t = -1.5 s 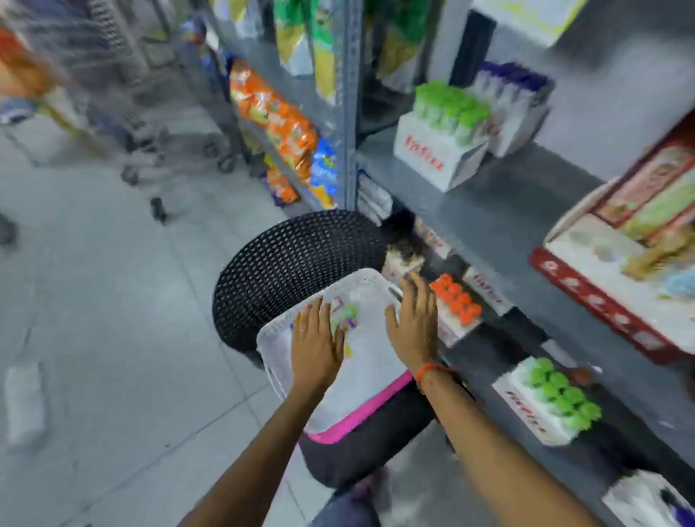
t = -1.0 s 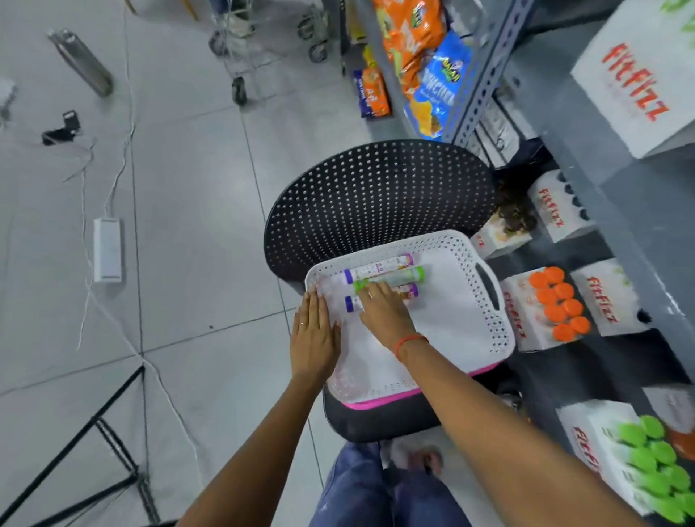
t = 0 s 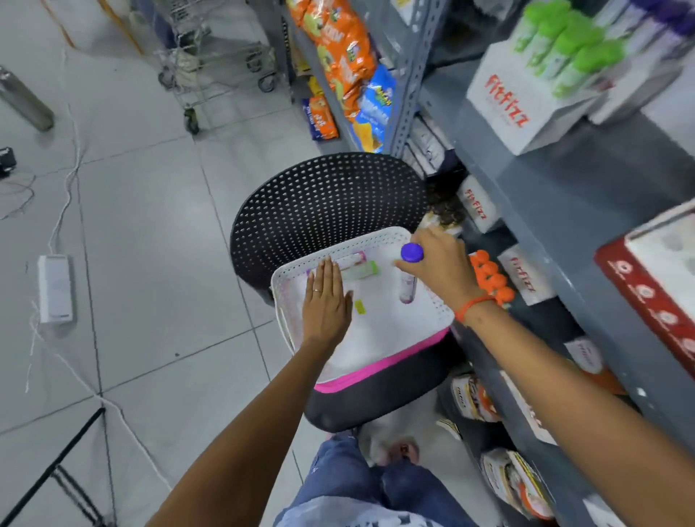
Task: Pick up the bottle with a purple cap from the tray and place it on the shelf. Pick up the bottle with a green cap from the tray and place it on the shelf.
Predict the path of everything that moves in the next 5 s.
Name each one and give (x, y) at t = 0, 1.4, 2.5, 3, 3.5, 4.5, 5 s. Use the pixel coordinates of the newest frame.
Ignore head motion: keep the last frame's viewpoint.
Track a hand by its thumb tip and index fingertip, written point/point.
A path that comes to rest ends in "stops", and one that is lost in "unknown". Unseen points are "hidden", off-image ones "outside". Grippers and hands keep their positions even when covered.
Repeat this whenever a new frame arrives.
white tube bottle with purple cap: (409, 274) outside outside outside outside stops
left hand: (346, 295)/(331, 273) outside (688, 387)/outside (681, 387)/outside (570, 344)/(578, 302) (303, 314)/(284, 294) (304, 311)/(284, 295)
right hand: (395, 265)/(413, 252) outside outside outside (688, 315)/outside (330, 297)/(327, 296) (350, 265)/(366, 260)

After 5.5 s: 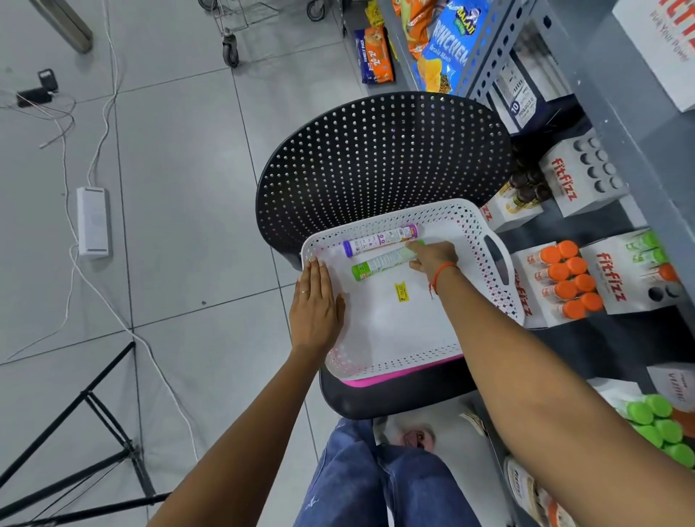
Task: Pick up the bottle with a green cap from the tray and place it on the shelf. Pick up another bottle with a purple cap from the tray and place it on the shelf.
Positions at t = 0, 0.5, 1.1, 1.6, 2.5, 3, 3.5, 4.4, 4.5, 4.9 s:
white tube bottle with green cap: (386, 261) (429, 258) outside outside outside outside outside outside stops
left hand: (338, 290)/(316, 265) (350, 291)/(332, 259) (671, 290)/(667, 233) outside outside outside outside outside (648, 275)/(632, 217) (371, 274)/(343, 255)
right hand: (402, 243)/(414, 253) (436, 241)/(472, 258) outside unknown

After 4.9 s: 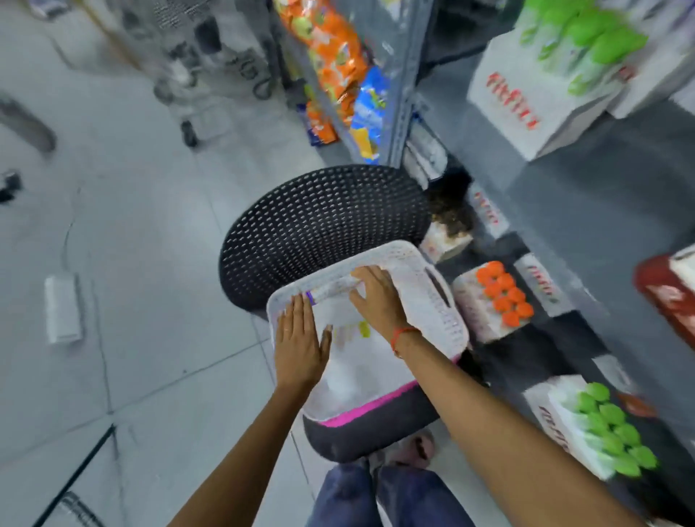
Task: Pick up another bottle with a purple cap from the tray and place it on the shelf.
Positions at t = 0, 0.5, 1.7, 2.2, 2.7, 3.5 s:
white tube bottle with purple cap: (335, 288) (343, 288) outside outside outside outside
left hand: (327, 319)/(304, 306) (303, 334)/(278, 320) (576, 276)/(552, 233) (637, 294)/(617, 235) stops
right hand: (354, 292)/(357, 285) (325, 307)/(315, 301) outside outside outside outside

